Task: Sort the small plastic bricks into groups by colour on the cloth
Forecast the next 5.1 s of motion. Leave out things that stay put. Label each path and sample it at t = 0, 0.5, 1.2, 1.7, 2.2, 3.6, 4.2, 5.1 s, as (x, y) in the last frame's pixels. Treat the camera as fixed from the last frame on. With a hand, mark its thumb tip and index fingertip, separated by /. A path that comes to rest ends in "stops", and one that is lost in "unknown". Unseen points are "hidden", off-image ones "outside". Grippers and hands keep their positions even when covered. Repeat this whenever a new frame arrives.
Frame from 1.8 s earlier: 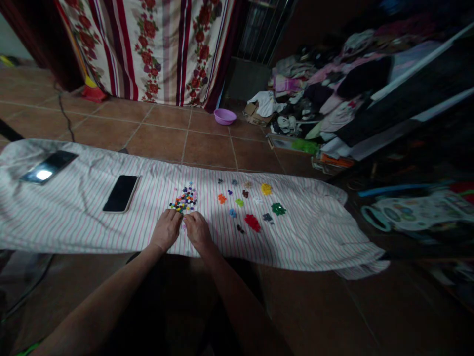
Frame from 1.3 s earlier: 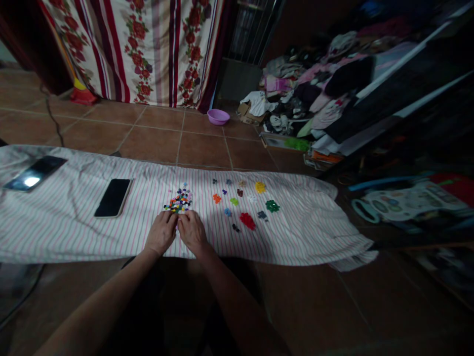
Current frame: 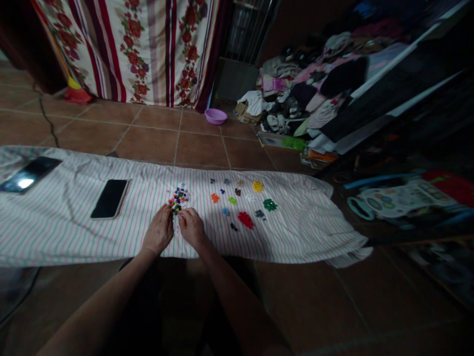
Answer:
pile of mixed-colour bricks: (178, 200) (177, 200) (175, 199) (170, 203) (163, 206) (176, 203) stops
left hand: (169, 220)/(174, 209) (170, 219)/(170, 206) (171, 220)/(168, 202) (168, 217)/(164, 202) (158, 212)/(155, 200) (171, 218)/(170, 205) (162, 216)/(165, 207) (156, 219)/(159, 211)
right hand: (180, 217)/(176, 214) (170, 233)/(171, 213) (174, 196)/(179, 184) (172, 209)/(166, 201) (159, 204)/(160, 197) (181, 203)/(177, 193) (189, 216)/(185, 209) (189, 213)/(182, 207)

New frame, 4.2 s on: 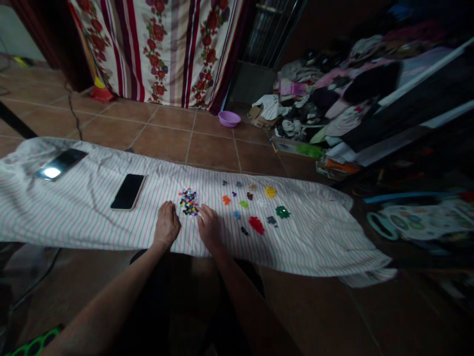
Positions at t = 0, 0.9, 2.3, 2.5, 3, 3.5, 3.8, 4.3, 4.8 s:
small yellow brick: hidden hidden (196, 218) (196, 221) (217, 216) (250, 204) (266, 199) (275, 195) hidden
right hand: (200, 216)/(196, 208) (200, 213)/(194, 206) (197, 222)/(192, 221) (198, 224)/(195, 225) (218, 219)/(214, 218) (250, 207)/(248, 203) (268, 202)/(266, 199) (279, 199)/(276, 196) unknown

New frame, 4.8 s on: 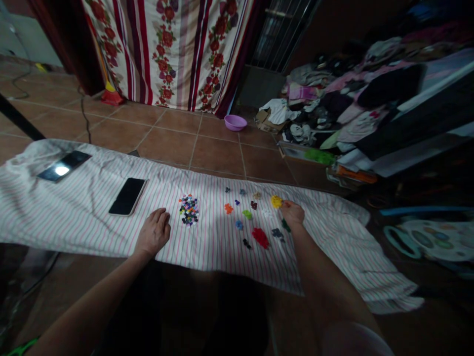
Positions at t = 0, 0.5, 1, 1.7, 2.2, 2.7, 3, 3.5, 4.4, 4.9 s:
small white brick: hidden hidden (194, 224) (198, 231) (209, 232) (227, 229) (252, 222) (274, 215) (268, 212) hidden

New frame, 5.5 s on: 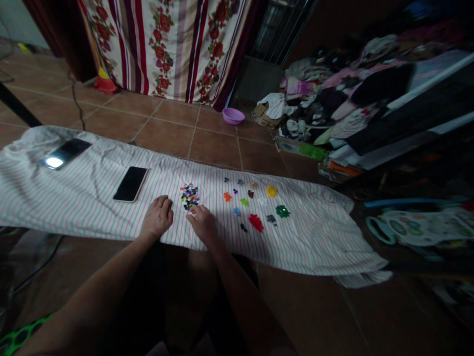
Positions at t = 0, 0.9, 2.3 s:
small white brick: (189, 214) (193, 214) (255, 207)
right hand: (189, 215)/(189, 212) (196, 219)/(190, 215) (259, 211)/(255, 206)

